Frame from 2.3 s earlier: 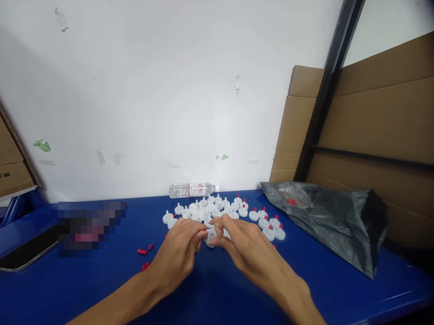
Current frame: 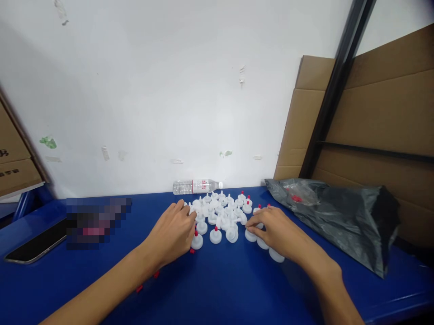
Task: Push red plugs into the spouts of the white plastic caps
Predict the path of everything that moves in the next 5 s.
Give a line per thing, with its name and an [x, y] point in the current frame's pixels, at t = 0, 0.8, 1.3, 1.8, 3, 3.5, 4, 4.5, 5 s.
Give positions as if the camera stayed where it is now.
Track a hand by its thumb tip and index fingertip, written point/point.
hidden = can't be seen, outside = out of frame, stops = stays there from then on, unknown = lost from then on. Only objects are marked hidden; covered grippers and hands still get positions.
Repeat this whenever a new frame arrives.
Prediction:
white plastic spout cap: [251, 235] [243, 242] [240, 238] [237, 223] [228, 225] [222, 228] [220, 232] [222, 239] [227, 235]
left hand: [191, 221]/[189, 229] [192, 230]/[191, 235] [191, 234]/[190, 238] [196, 221]/[197, 223] [202, 226]/[215, 223] [207, 227]/[208, 232] [201, 229]/[206, 240] [200, 231]/[206, 244] [210, 234]/[209, 240]
right hand: [249, 226]/[246, 234] [239, 240]/[235, 235] [240, 246]/[236, 238] [237, 230]/[227, 215] [224, 233]/[213, 213] [232, 234]/[207, 225] [234, 237]/[207, 232] [226, 244]/[214, 249] [224, 239]/[216, 241]

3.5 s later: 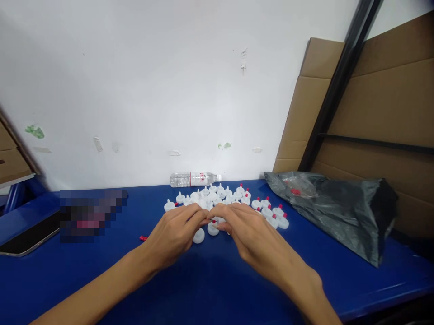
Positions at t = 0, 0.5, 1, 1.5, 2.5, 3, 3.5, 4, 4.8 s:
white plastic spout cap: [220, 220] [218, 224] [220, 231] [225, 227] [247, 216] [253, 215] [256, 213] hidden hidden
small red plug: [212, 220] [212, 222] [213, 224] [213, 226] [238, 209] hidden hidden hidden hidden
left hand: [205, 219]/[205, 224] [199, 221]/[204, 233] [197, 224]/[204, 237] [207, 227]/[207, 233] [175, 199]/[173, 211] [169, 196]/[166, 207] [179, 201]/[175, 209] [181, 208]/[181, 215] [187, 223]/[187, 226]
right hand: [230, 226]/[204, 217] [232, 230]/[205, 224] [224, 236]/[212, 242] [222, 232]/[214, 233] [236, 221]/[236, 222] [242, 212]/[244, 220] [250, 201]/[258, 217] [246, 205]/[246, 211] [246, 221]/[238, 211]

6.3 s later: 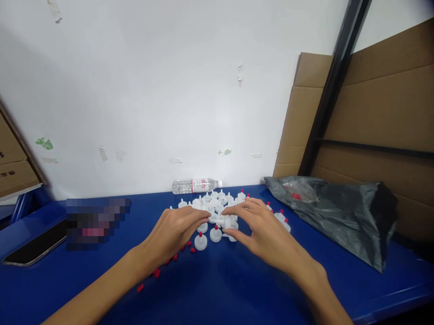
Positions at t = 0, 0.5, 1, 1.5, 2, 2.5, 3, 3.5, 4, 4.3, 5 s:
white plastic spout cap: [229, 221] [229, 221] [229, 225] [226, 226] [248, 207] [257, 219] [258, 219] hidden hidden hidden hidden
white plastic spout cap: [231, 237] [231, 237] [231, 237] [231, 237] [231, 237] [231, 237] [231, 237] [231, 235] [224, 224] [223, 222] [220, 226]
small red plug: hidden [215, 216] [214, 220] [215, 226] [238, 207] [256, 218] hidden hidden hidden hidden hidden
left hand: [203, 221]/[210, 218] [212, 218]/[215, 219] [209, 220]/[216, 224] [210, 220]/[211, 237] [198, 234]/[197, 234] [194, 250]/[193, 249] [194, 230]/[194, 235] [206, 220]/[208, 218] [210, 221]/[214, 219] [215, 220]/[214, 219] [216, 226]/[216, 237]
right hand: [227, 231]/[223, 215] [226, 230]/[221, 216] [226, 233]/[221, 219] [225, 234]/[218, 220] [249, 212]/[241, 206] [250, 218]/[248, 220] [243, 216]/[239, 210] [235, 243]/[231, 231] [228, 234]/[226, 219] [227, 233]/[224, 216] [224, 236]/[220, 220]

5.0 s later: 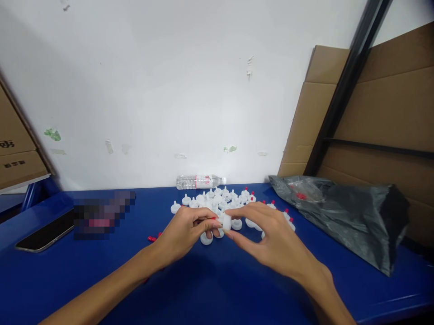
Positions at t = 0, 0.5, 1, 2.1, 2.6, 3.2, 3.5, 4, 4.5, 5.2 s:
white plastic spout cap: [226, 222] [226, 223] [225, 225] [242, 233] [242, 239] stops
white plastic spout cap: hidden hidden hidden hidden hidden [228, 220] [230, 221] [233, 228] [229, 227] [229, 227]
small red plug: [214, 218] hidden hidden [237, 225] [244, 231] stops
left hand: [221, 222]/[220, 232] [220, 219]/[216, 237] [221, 218]/[219, 240] [203, 213]/[202, 218] [200, 226]/[198, 231] [191, 236]/[192, 237] [195, 228]/[195, 231] [203, 219]/[204, 219] [203, 222]/[205, 223] [209, 218]/[210, 218]
right hand: [230, 232]/[225, 216] [229, 234]/[225, 214] [227, 233]/[218, 214] [238, 229]/[238, 229] [241, 216]/[238, 218] [236, 225]/[231, 220] [235, 226]/[232, 223] [236, 224]/[238, 229] [237, 223]/[233, 220] [236, 219]/[235, 216]

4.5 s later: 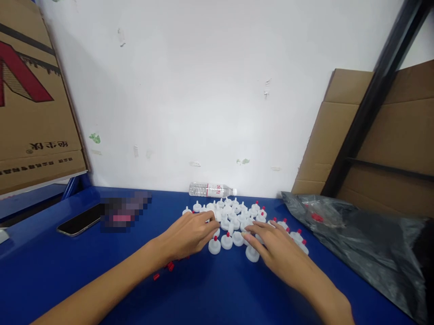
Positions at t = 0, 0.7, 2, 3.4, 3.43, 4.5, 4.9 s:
white plastic spout cap: [249, 232] [248, 230] [238, 234] [250, 234] [250, 234] hidden hidden
white plastic spout cap: [238, 238] [238, 238] [238, 238] [238, 238] [238, 238] [246, 231] [241, 235]
left hand: [213, 230]/[214, 231] [219, 227]/[220, 227] [226, 232]/[229, 238] [203, 235]/[200, 241] [202, 236]/[199, 242] [195, 240]/[197, 246] [220, 223]/[225, 224]
right hand: [246, 236]/[242, 232] [245, 232]/[245, 228] [238, 241]/[232, 224] [248, 232]/[249, 245] [248, 232]/[249, 245] [241, 232]/[241, 229] [240, 242]/[232, 223]

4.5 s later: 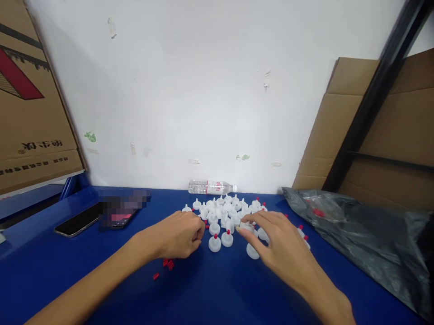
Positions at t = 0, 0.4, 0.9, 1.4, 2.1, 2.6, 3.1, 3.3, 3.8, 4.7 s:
white plastic spout cap: [246, 228] [242, 233] [240, 233] [237, 231] [245, 225] [241, 238] [240, 238] hidden hidden hidden
small red plug: hidden [219, 218] [230, 231] [236, 224] [243, 215] [243, 232] hidden hidden hidden hidden
left hand: [194, 239]/[196, 245] [219, 221]/[225, 221] [230, 230]/[232, 232] [225, 226]/[225, 240] [212, 219]/[208, 227] [213, 221]/[207, 229] [212, 219]/[206, 227] [208, 217]/[203, 225] [207, 227]/[208, 230] [221, 217]/[226, 221]
right hand: [241, 230]/[241, 226] [240, 240]/[232, 221] [239, 243]/[231, 211] [242, 239]/[222, 212] [244, 227]/[237, 225] [239, 234]/[231, 226] [242, 237]/[230, 227] [241, 239]/[233, 231] [239, 243]/[231, 230] [234, 237]/[230, 234]

